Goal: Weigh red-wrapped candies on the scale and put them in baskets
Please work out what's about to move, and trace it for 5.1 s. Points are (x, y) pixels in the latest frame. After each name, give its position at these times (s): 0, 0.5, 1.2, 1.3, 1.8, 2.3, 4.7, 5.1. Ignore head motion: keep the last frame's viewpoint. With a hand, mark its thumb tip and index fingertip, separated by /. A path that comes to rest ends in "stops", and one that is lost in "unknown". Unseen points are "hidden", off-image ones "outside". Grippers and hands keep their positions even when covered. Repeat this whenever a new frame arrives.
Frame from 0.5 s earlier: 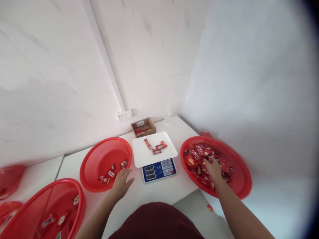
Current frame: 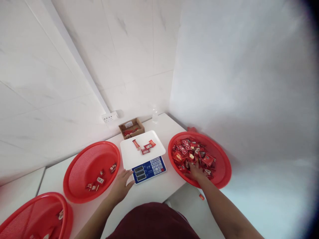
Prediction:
handful of red candies: hidden (205, 163) (148, 181) (146, 181) (135, 174) (125, 185) (129, 176) (125, 189)
left hand: (132, 181)/(133, 172) (133, 180)/(134, 173) (143, 169)/(146, 169) (139, 167)/(145, 170) (136, 167)/(141, 172) (125, 173)/(133, 174) (126, 168)/(127, 167) (123, 180)/(124, 179)
right hand: (183, 174)/(188, 163) (199, 157)/(199, 156) (140, 178)/(138, 174) (139, 174)/(140, 173) (132, 172)/(131, 171) (122, 185)/(123, 174) (148, 143)/(149, 141) (149, 155)/(147, 152)

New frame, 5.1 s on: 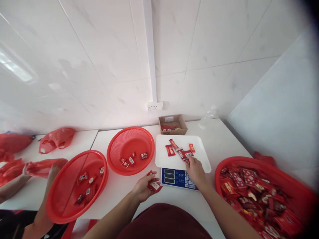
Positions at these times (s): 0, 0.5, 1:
handful of red candies: (154, 184) (164, 181) (158, 178)
left hand: (154, 175)/(155, 173) (161, 163)/(170, 172) (154, 165)/(161, 169)
right hand: (187, 162)/(185, 157) (165, 183)/(159, 171) (170, 167)/(167, 159)

